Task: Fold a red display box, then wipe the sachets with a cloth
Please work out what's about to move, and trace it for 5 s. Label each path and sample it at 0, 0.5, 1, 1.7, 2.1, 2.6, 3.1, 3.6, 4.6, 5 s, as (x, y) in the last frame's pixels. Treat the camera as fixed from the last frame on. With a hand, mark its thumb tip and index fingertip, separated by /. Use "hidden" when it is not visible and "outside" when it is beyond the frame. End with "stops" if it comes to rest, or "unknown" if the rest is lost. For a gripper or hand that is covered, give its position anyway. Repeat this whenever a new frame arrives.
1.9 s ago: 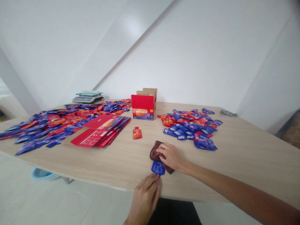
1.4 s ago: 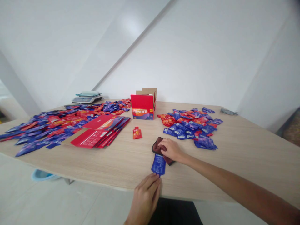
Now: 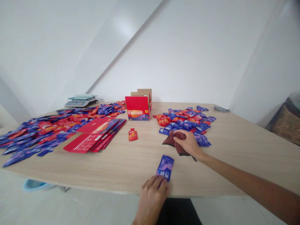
brown cloth: (177, 142) (162, 170) (163, 169) (168, 155) (170, 152) (164, 159) (162, 169) (167, 156) (204, 161) (204, 162)
blue sachet: (165, 167) (164, 174) (162, 180) (165, 169) (165, 169) (163, 172) (163, 179) (165, 170) (201, 167) (220, 173)
left hand: (166, 185)/(168, 183) (163, 193)/(169, 189) (162, 193)/(169, 189) (162, 194)/(169, 189) (163, 194)/(169, 189) (163, 193)/(169, 189) (162, 194)/(169, 189) (162, 193)/(169, 189) (172, 172)/(163, 156) (168, 174)/(167, 155)
right hand: (175, 138)/(173, 134) (164, 168)/(158, 165) (164, 172)/(159, 168) (170, 157)/(166, 154) (169, 147)/(166, 143) (166, 154)/(162, 149) (164, 171)/(159, 169) (169, 157)/(164, 155) (203, 155)/(201, 152) (204, 158)/(201, 153)

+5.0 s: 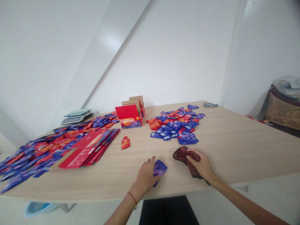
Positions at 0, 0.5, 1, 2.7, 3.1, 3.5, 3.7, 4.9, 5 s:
blue sachet: (159, 169) (150, 168) (135, 141) (129, 141) stops
blue sachet: (157, 136) (157, 136) (157, 136) (159, 136) (156, 137) (152, 138) (155, 151) (154, 165) (154, 165)
left hand: (156, 177)/(156, 158) (149, 175)/(154, 164) (136, 144)/(140, 139) (155, 139)/(155, 135) unknown

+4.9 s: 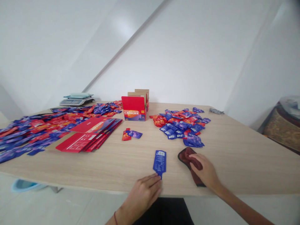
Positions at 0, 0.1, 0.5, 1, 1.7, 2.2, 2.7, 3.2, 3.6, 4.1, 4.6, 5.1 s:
brown cloth: (192, 163) (191, 162) (164, 159) (157, 169) (160, 152) (166, 143) (158, 165) (158, 163) (158, 156) (159, 150) (166, 141) (175, 143)
blue sachet: (160, 162) (160, 162) (158, 168) (158, 153) (158, 165) (159, 162) (158, 175) (158, 173) (158, 168) (159, 164) (159, 162) (158, 171)
left hand: (161, 190)/(165, 184) (160, 191)/(164, 184) (159, 191)/(164, 185) (159, 190)/(163, 185) (159, 190)/(164, 184) (158, 191)/(164, 185) (159, 190)/(164, 185) (159, 191)/(164, 185) (159, 191)/(164, 185) (159, 191)/(164, 185) (159, 189)/(164, 184) (159, 199)/(161, 193)
right hand: (192, 163)/(189, 157) (192, 160)/(189, 156) (166, 156)/(164, 152) (160, 170)/(154, 168) (162, 153)/(158, 151) (165, 141)/(164, 137) (161, 164)/(156, 159) (161, 163)/(155, 161) (161, 157)/(156, 155) (162, 151)/(157, 149) (165, 138)/(163, 135) (174, 140)/(172, 136)

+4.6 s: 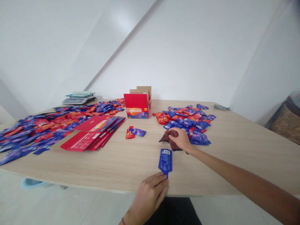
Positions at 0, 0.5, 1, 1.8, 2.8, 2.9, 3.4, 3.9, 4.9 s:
brown cloth: (171, 139) (181, 141) (184, 139) (173, 143) (159, 155) (159, 153) (160, 146) (157, 164) (159, 152)
blue sachet: (165, 161) (164, 169) (164, 170) (160, 162) (159, 169) (159, 167) (159, 164) (159, 177) (159, 167)
left hand: (166, 189)/(171, 183) (167, 199)/(168, 192) (161, 192)/(166, 188) (159, 185)/(164, 181) (158, 189)/(164, 185) stops
right hand: (171, 136)/(168, 133) (180, 138)/(178, 134) (182, 135)/(180, 130) (172, 139)/(170, 134) (160, 158)/(155, 156) (161, 155)/(156, 153) (160, 144)/(157, 143) (158, 163)/(153, 159) (161, 154)/(156, 151)

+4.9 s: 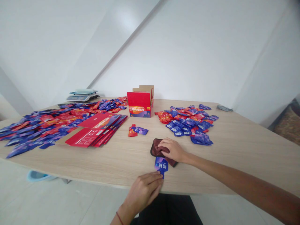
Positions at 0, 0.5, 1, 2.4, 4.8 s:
brown cloth: (161, 151) (163, 144) (188, 141) (209, 160) (208, 160)
blue sachet: (162, 164) (162, 161) (163, 161) (157, 138) (146, 130)
left hand: (160, 186)/(166, 183) (160, 186)/(166, 182) (161, 185)/(167, 183) (154, 144)/(160, 132) unknown
right hand: (163, 152)/(158, 149) (164, 146)/(160, 143) (189, 139)/(187, 135) (209, 155)/(206, 151) (208, 155)/(205, 151)

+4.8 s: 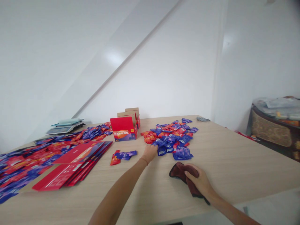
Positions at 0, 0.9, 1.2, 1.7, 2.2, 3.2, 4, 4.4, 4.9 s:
brown cloth: (187, 177) (188, 177) (187, 176) (187, 177) (175, 165) (146, 192) (148, 170) (151, 163) (146, 192)
blue sachet: hidden (149, 187) (147, 188) (146, 186) (143, 188) (143, 206) (143, 190) (142, 189) (143, 207)
right hand: (186, 171)/(184, 167) (186, 172)/(185, 167) (185, 172)/(185, 168) (186, 173)/(185, 168) (173, 160)/(173, 157) (149, 195)/(142, 193) (150, 172)/(146, 170) (150, 161)/(147, 157) (149, 194)/(142, 189)

